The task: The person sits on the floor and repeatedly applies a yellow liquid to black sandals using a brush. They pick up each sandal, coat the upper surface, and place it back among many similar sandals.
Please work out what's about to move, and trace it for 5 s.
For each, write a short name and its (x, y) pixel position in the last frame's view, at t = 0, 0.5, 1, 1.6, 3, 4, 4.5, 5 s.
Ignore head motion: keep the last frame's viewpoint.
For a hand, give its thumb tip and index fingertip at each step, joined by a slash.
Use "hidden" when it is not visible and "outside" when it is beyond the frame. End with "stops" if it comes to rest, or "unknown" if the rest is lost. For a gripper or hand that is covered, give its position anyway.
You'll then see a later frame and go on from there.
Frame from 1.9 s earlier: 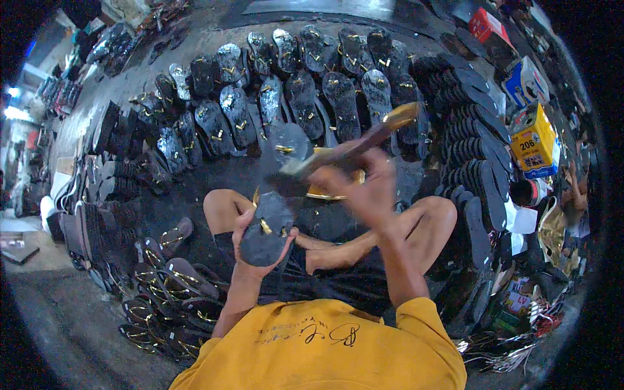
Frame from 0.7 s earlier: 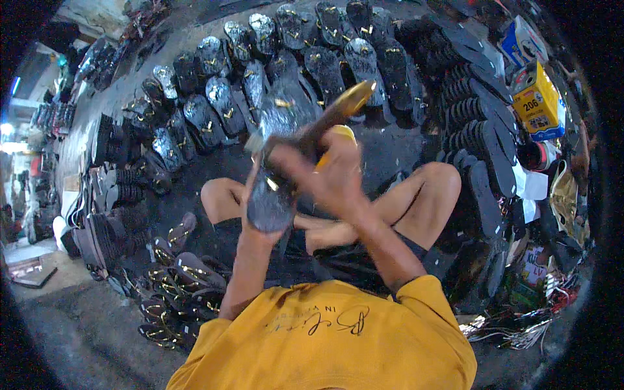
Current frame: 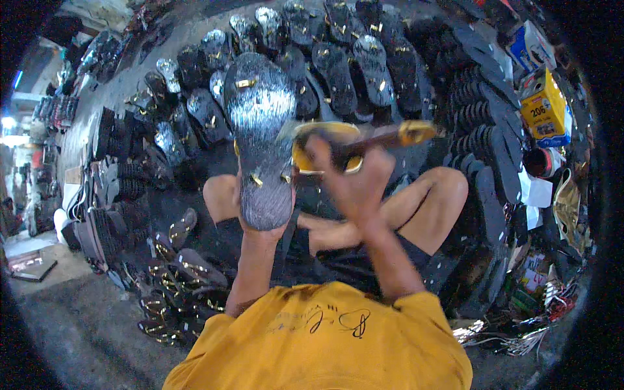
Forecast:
wide brush with yellow-tipped handle: (359, 146) (302, 182) (356, 83) (514, 176) (347, 114) (407, 107) (342, 128) (367, 135)
black sandal with gold straps: (263, 141) (272, 137) (305, 160) (343, 2) (436, 74) stops
black sandal with gold straps: hidden hidden hidden hidden hidden (257, 173) (273, 186) (288, 172)
left hand: (235, 175)/(257, 150) (253, 172)/(267, 149) (275, 181)/(293, 152) (318, 22)/(334, 19) (167, 274)/(162, 273) (230, 202)/(254, 184) (234, 214)/(267, 199) (248, 192)/(272, 174)
right hand: (315, 146)/(334, 140) (292, 179)/(306, 167) (331, 92)/(347, 90) (508, 151)/(509, 150) (340, 124)/(344, 118) (369, 122)/(381, 104) (307, 144)/(322, 130) (313, 165)/(325, 146)

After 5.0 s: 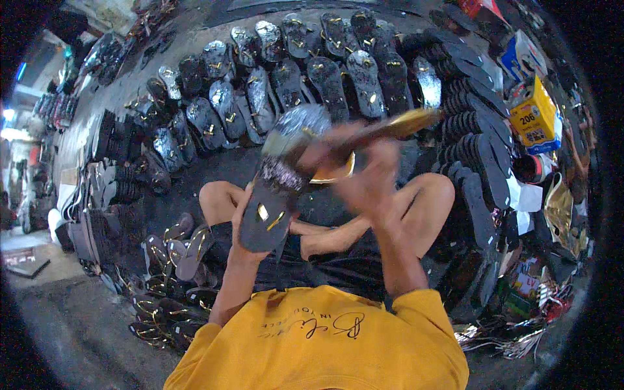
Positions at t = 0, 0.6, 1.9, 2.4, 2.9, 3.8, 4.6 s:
wide brush with yellow-tipped handle: (356, 140) (332, 153) (308, 252) (398, 114) (401, 123) (380, 138) (297, 160)
black sandal with gold straps: (283, 177) (280, 153) (282, 139) (192, 84) (235, 102) stops
black sandal with gold straps: hidden hidden hidden hidden hidden (98, 255) (274, 182)
left hand: (244, 195)/(267, 179) (261, 171)/(264, 150) (268, 164)/(283, 154) (176, 118)/(186, 104) (218, 137)/(221, 130) (108, 274)/(103, 272) (246, 207)/(270, 191)
right hand: (306, 168)/(317, 151) (283, 188)/(295, 176) (292, 236)/(301, 216) (369, 108)/(376, 111) (384, 119)/(392, 126) (373, 135)/(376, 135) (289, 162)/(297, 147)

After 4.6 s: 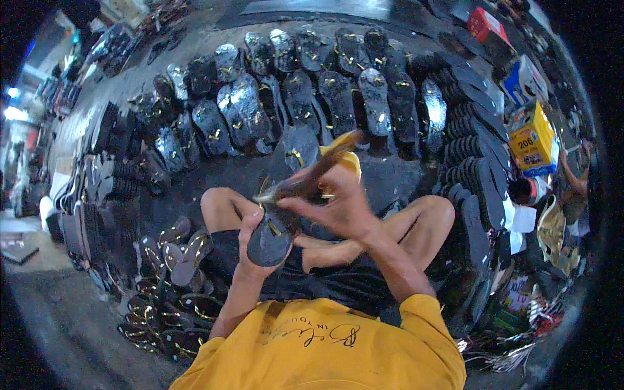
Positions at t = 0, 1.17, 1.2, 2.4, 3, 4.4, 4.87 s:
wide brush with yellow-tipped handle: (310, 175) (307, 222) (288, 249) (392, 118) (395, 154) (413, 161) (318, 146)
black sandal with gold straps: (283, 195) (287, 166) (280, 168) (302, 204) (215, 113) stops
black sandal with gold straps: hidden hidden hidden hidden hidden (217, 234) (279, 208)
left hand: (252, 218)/(278, 203) (267, 182)/(283, 170) (264, 184)/(278, 170) (276, 211)/(291, 187) (204, 137)/(206, 133) (243, 244)/(240, 227) (243, 221)/(275, 214)
right hand: (302, 177)/(312, 163) (287, 231)/(289, 219) (287, 233)/(290, 220) (358, 123)/(367, 120) (376, 155)/(386, 156) (414, 155)/(414, 147) (295, 152)/(306, 144)

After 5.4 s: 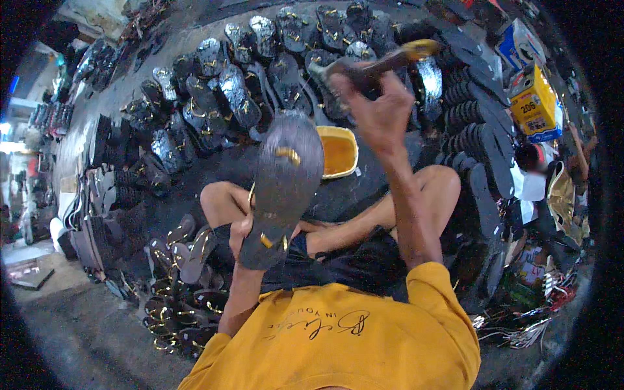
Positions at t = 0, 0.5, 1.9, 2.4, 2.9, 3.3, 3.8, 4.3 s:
wide brush with yellow-tipped handle: (375, 68) (301, 139) (374, 130) (412, 131) (339, 145) (407, 129) (405, 136) (401, 147)
black sandal with gold straps: (283, 190) (275, 155) (152, 144) (167, 140) stops
black sandal with gold straps: hidden hidden hidden hidden (171, 319) (141, 311) (135, 227) (139, 214)
left hand: (255, 221)/(277, 195) (253, 178)/(269, 165) (160, 172)/(164, 154) (164, 172)/(162, 168) (165, 311)/(164, 314) (122, 308)/(121, 308) (146, 276)/(135, 273) (154, 222)/(143, 238)
right hand: (338, 81)/(349, 72) (273, 175)/(282, 151) (338, 134)/(347, 127) (370, 134)/(383, 133) (322, 147)/(333, 138) (385, 130)/(391, 126) (393, 130)/(399, 130) (398, 138)/(398, 142)

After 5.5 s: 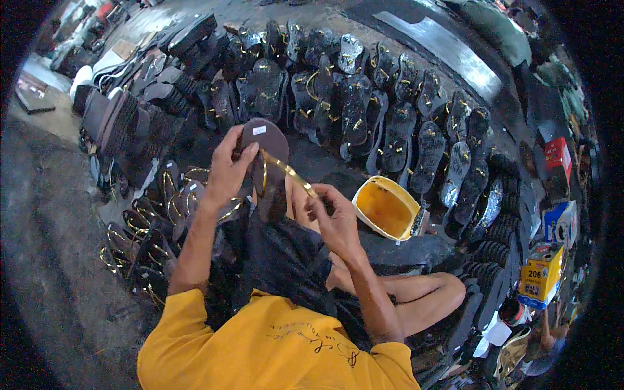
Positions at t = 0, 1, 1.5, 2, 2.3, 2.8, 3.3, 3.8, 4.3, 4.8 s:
wide brush with yellow-tipped handle: (421, 222) (421, 222) (421, 222) (421, 225) (446, 227) (448, 221) (465, 201) (451, 209) (399, 248) (430, 245)
black sandal with gold straps: (267, 171) (294, 154) (301, 159) (276, 199) (274, 197) (297, 182) (344, 190) (352, 210) (363, 189) (365, 183)
left hand: (259, 151)/(253, 134) (297, 178)/(287, 160) (295, 178)/(292, 161) (259, 216)/(260, 185) (254, 221)/(261, 207) (267, 189)/(291, 183) (301, 188)/(336, 190) (299, 207)/(335, 212) (342, 188)/(354, 187) (354, 185)/(356, 183)
right hand: (307, 203)/(310, 187) (315, 192)/(321, 186) (343, 198)/(348, 193) (431, 227)/(417, 228) (445, 224)/(443, 227) (437, 219)/(440, 223) (441, 203)/(448, 195) (411, 200)/(425, 194) (372, 240)/(387, 227) (370, 244)/(388, 234)

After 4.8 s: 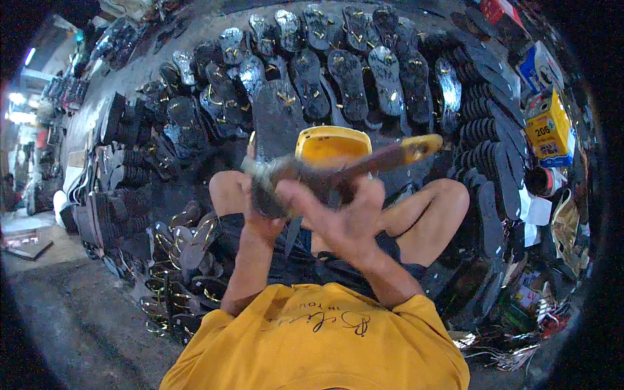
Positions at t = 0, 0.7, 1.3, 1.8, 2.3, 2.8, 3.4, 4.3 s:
wide brush with yellow-tipped handle: (341, 170) (369, 121) (288, 238) (352, 164) (397, 136) (416, 130) (336, 155) (397, 119)
black sandal with gold straps: (276, 148) (280, 140) (291, 141) (299, 167) (119, 146) (163, 143) stops
black sandal with gold straps: hidden hidden hidden hidden hidden (154, 298) (164, 243) (247, 179)
left hand: (260, 158)/(276, 153) (245, 160)/(271, 139) (260, 154)/(283, 136) (265, 183)/(295, 165) (120, 154)/(121, 147) (164, 174)/(160, 173) (174, 248)/(158, 252) (237, 204)/(258, 193)
right hand: (274, 203)/(287, 185) (315, 151)/(325, 143) (289, 244)/(284, 224) (330, 151)/(351, 142) (377, 137)/(397, 136) (407, 141)/(418, 128) (345, 157)/(353, 151) (377, 124)/(377, 116)

